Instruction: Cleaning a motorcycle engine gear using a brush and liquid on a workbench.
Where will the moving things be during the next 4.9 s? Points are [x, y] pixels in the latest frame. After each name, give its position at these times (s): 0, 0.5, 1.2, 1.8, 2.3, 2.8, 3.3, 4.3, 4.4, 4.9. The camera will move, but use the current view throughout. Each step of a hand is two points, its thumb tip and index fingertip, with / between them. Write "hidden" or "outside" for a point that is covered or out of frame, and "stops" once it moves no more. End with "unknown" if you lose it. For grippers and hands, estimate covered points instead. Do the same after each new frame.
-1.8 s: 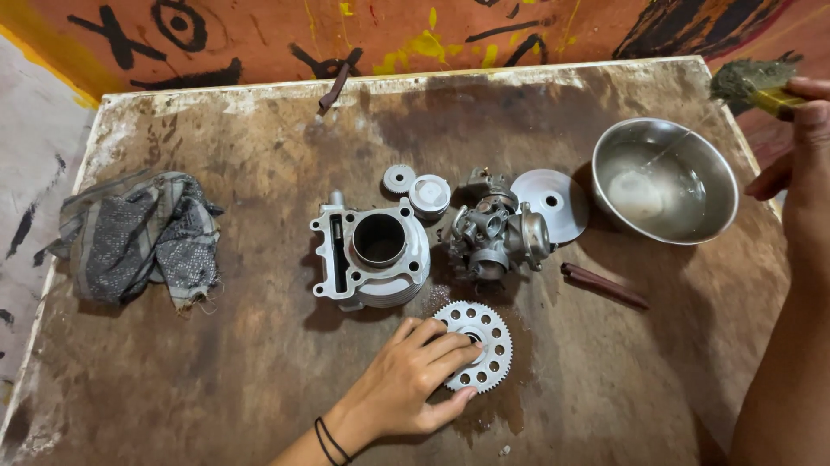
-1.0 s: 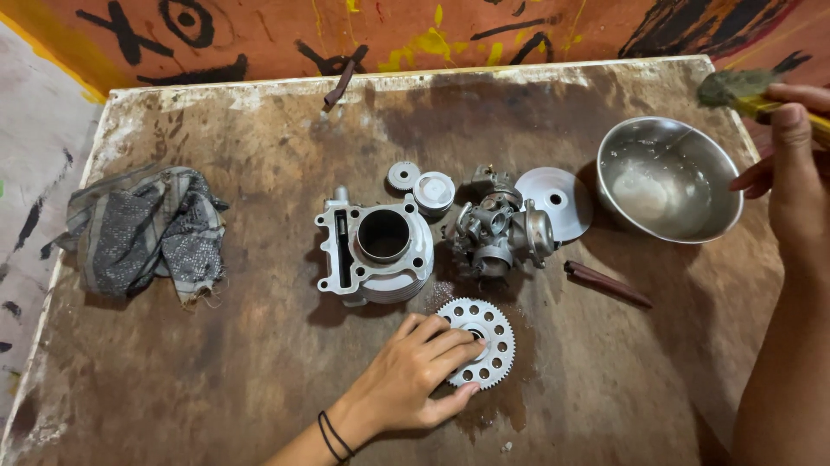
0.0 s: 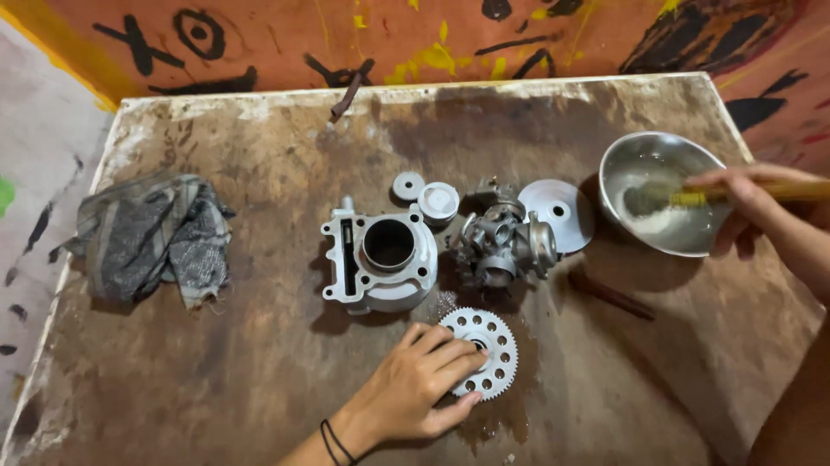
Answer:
yellow paintbrush with red tip: [726, 195] [578, 307] [496, 348] [496, 352] [545, 386] [569, 397] [587, 390] [586, 382] [589, 370] [588, 389]
left hand: [473, 400]/[483, 358] [470, 377]/[466, 314] [479, 393]/[461, 293] [475, 393]/[459, 291] [474, 399]/[458, 296] [483, 408]/[456, 292] [480, 394]/[465, 315] [483, 420]/[479, 359] stops
right hand: [739, 177]/[704, 179] [536, 334]/[517, 304] [482, 366]/[485, 343] [486, 371]/[484, 350] [506, 381]/[493, 350] [533, 386]/[528, 354] [554, 363]/[542, 343] [549, 366]/[532, 348] [545, 360]/[530, 340] [545, 369]/[532, 346]

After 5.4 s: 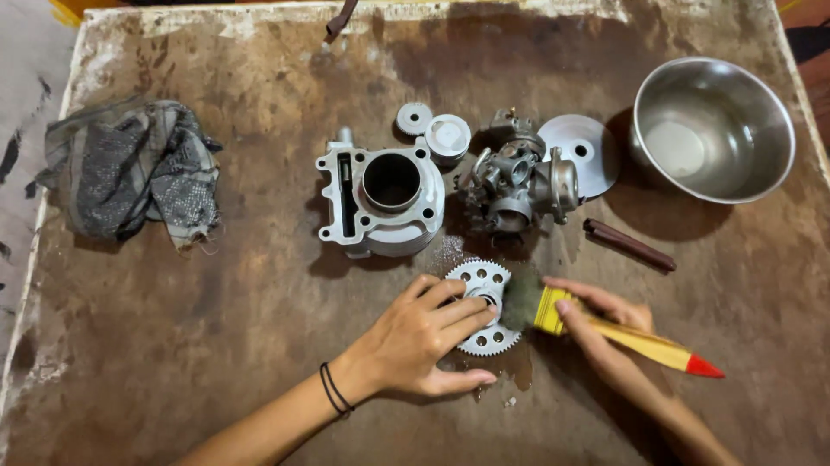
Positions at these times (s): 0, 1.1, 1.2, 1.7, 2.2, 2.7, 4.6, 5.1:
yellow paintbrush with red tip: [603, 329] [598, 348] [599, 342] [645, 307] [571, 263] [550, 284] hidden hidden
left hand: [488, 379]/[491, 311] [489, 363]/[486, 307] [488, 362]/[488, 305] [486, 352]/[467, 251] [483, 369]/[467, 239] [483, 371]/[470, 242] [462, 314]/[482, 296] [437, 333]/[478, 305]
right hand: [555, 309]/[542, 289] [552, 333]/[536, 307] [555, 326]/[541, 299] [610, 289]/[580, 299] [544, 260]/[520, 260] [524, 278]/[507, 258] unknown

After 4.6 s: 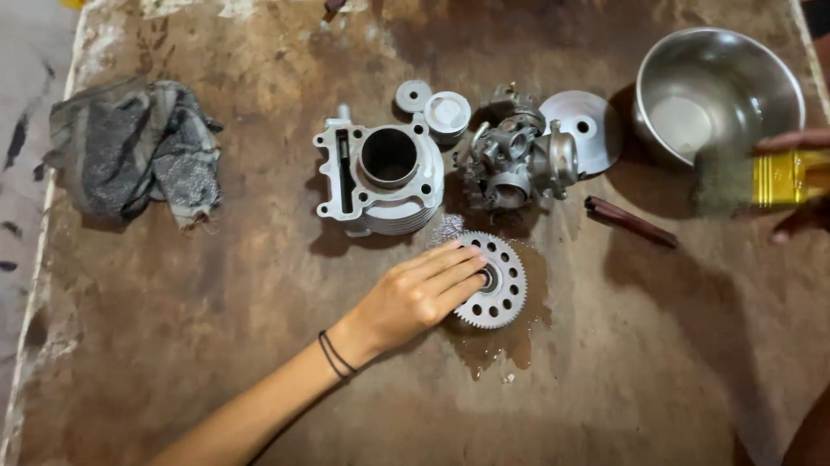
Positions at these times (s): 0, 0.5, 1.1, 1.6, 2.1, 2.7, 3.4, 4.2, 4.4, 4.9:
yellow paintbrush with red tip: hidden hidden [685, 248] [585, 280] [582, 281] [580, 271] [583, 286] [580, 274] [576, 310] [566, 279]
left hand: [459, 292]/[479, 274] [435, 312]/[476, 283] [475, 332]/[480, 288] [458, 333]/[467, 277] stops

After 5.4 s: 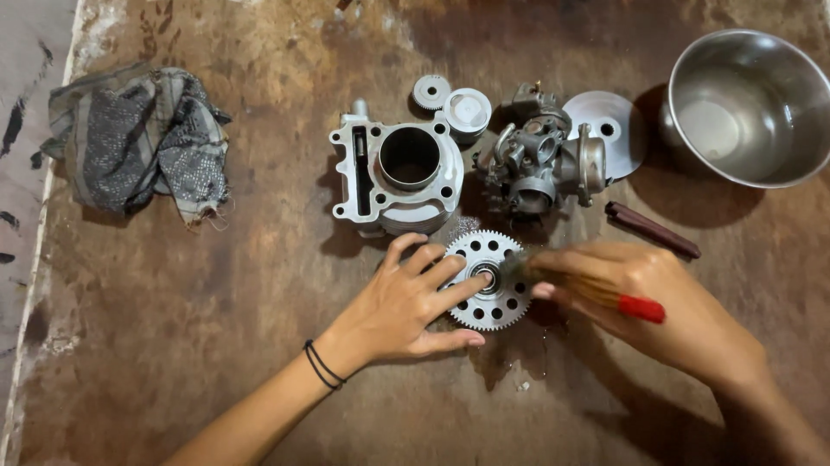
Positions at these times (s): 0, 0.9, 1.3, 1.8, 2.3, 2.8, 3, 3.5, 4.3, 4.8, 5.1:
yellow paintbrush with red tip: [577, 285] [566, 326] [560, 308] [577, 264] [559, 300] [565, 304] [574, 283] [567, 300] [576, 270] [561, 323] [564, 307]
right hand: [544, 308]/[529, 270] [546, 348]/[527, 321] [536, 335]/[518, 307] [538, 290]/[529, 256] [533, 327]/[521, 294] [545, 343]/[524, 318] [543, 308]/[528, 277] [544, 329]/[524, 298] [550, 301]/[536, 277] [542, 338]/[523, 311] [544, 331]/[523, 304]

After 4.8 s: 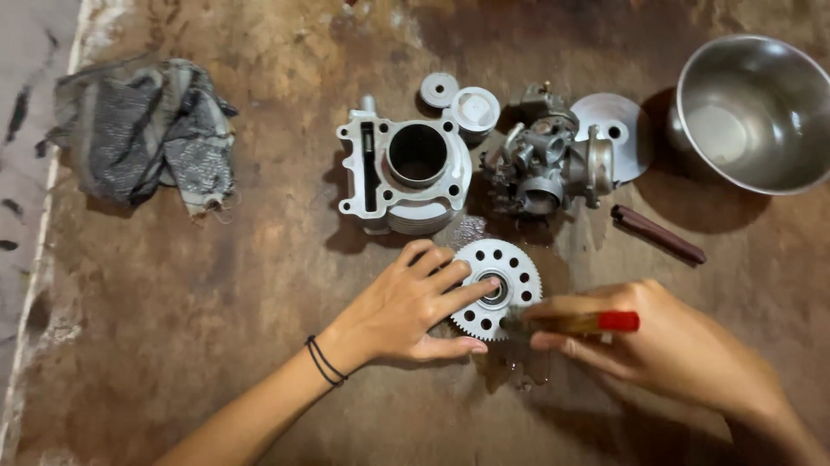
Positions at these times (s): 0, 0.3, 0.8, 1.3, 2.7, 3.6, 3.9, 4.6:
yellow paintbrush with red tip: [565, 324] [568, 308] [566, 312] [581, 283] [570, 310] [583, 288] [595, 256] [587, 284]
right hand: [547, 339]/[527, 311] [548, 332]/[527, 304] [552, 339]/[529, 312] [554, 312]/[543, 278] [545, 335]/[527, 310] [544, 322]/[536, 297] [553, 284]/[549, 255] [555, 317]/[543, 294]

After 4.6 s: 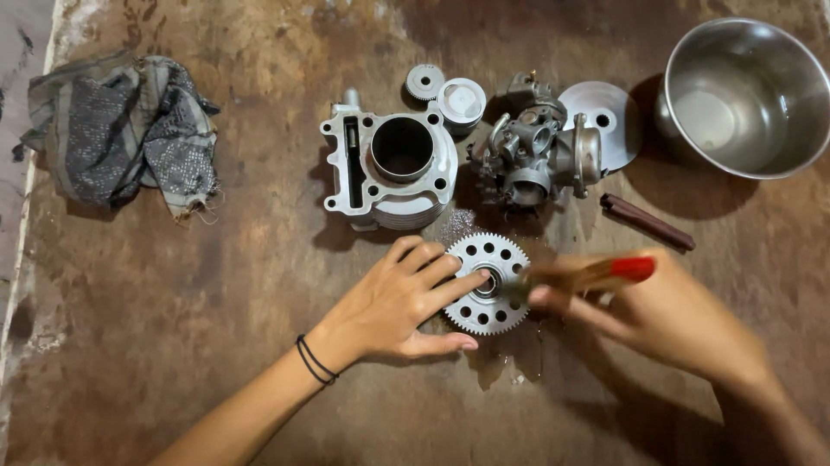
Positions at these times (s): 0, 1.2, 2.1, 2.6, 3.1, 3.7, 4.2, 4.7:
yellow paintbrush with red tip: [577, 278] [573, 269] [564, 293] [576, 247] [578, 264] [575, 271] [573, 300] [573, 290]
right hand: [546, 312]/[533, 289] [537, 299]/[534, 273] [541, 330]/[531, 302] [530, 286]/[524, 259] [545, 295]/[537, 266] [545, 303]/[531, 274] [554, 334]/[530, 304] [545, 329]/[525, 301]

